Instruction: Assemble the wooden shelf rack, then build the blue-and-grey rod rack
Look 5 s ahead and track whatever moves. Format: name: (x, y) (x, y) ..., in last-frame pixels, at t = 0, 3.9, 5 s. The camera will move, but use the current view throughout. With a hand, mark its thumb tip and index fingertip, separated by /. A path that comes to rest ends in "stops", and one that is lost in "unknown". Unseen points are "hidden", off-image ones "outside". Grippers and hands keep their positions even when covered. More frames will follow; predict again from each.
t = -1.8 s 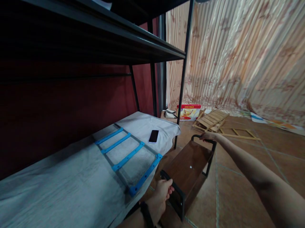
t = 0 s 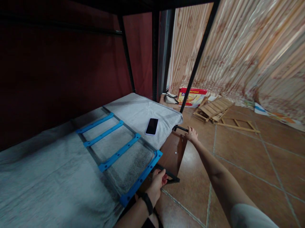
left hand: (166, 170)/(164, 172) outside unknown
right hand: (186, 134)/(188, 127) outside outside

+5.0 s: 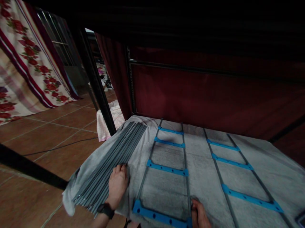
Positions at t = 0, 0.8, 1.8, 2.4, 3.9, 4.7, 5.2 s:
grey metal rod: hidden (138, 150) (268, 157) (245, 129) (217, 97) (210, 99) (202, 98)
left hand: (124, 172)/(126, 167) (130, 169)/(129, 168) (145, 155)/(146, 150) (147, 157)/(148, 152) (147, 157)/(148, 152) (152, 162)/(153, 155) (155, 166)/(157, 157)
right hand: (195, 207)/(191, 203) (194, 207)/(191, 204) (243, 155)/(240, 162) (212, 147)/(213, 157) (189, 125)/(191, 132) (188, 125)/(189, 131) (188, 122)/(189, 127)

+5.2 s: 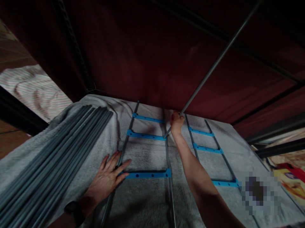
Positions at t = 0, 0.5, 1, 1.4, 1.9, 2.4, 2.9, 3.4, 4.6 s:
grey metal rod: (207, 77) (205, 80) (223, 76) (222, 79) (210, 78) (211, 81) (212, 84) stops
left hand: (126, 175)/(130, 161) (127, 177)/(130, 161) (127, 175)/(128, 160) (127, 182)/(133, 171) (127, 181)/(133, 174) (129, 181)/(133, 173) (128, 182)/(133, 173) (116, 174)/(121, 163) (160, 138)/(161, 135)

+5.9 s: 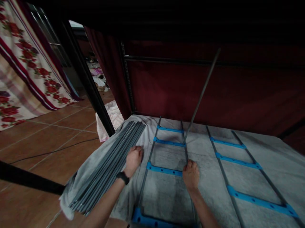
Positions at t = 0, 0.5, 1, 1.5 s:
grey metal rod: hidden (128, 150) (198, 175) (304, 160)
left hand: (147, 150)/(148, 148) (126, 159)/(124, 156) (168, 203)/(174, 192) (147, 150)/(148, 146)
right hand: (188, 167)/(188, 161) (188, 166)/(187, 160) (179, 183)/(174, 180) (244, 162)/(241, 162)

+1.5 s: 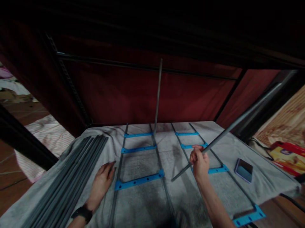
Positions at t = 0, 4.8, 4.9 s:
blue-and-grey ladder frame: (140, 174) (84, 195) (79, 194)
grey metal rod: (158, 103) (158, 135) (156, 138)
grey metal rod: (222, 136) (153, 123) (151, 127)
left hand: (114, 169)/(115, 163) (72, 168)/(66, 159) unknown
right hand: (195, 148)/(194, 149) outside/(110, 210) outside/(105, 216)

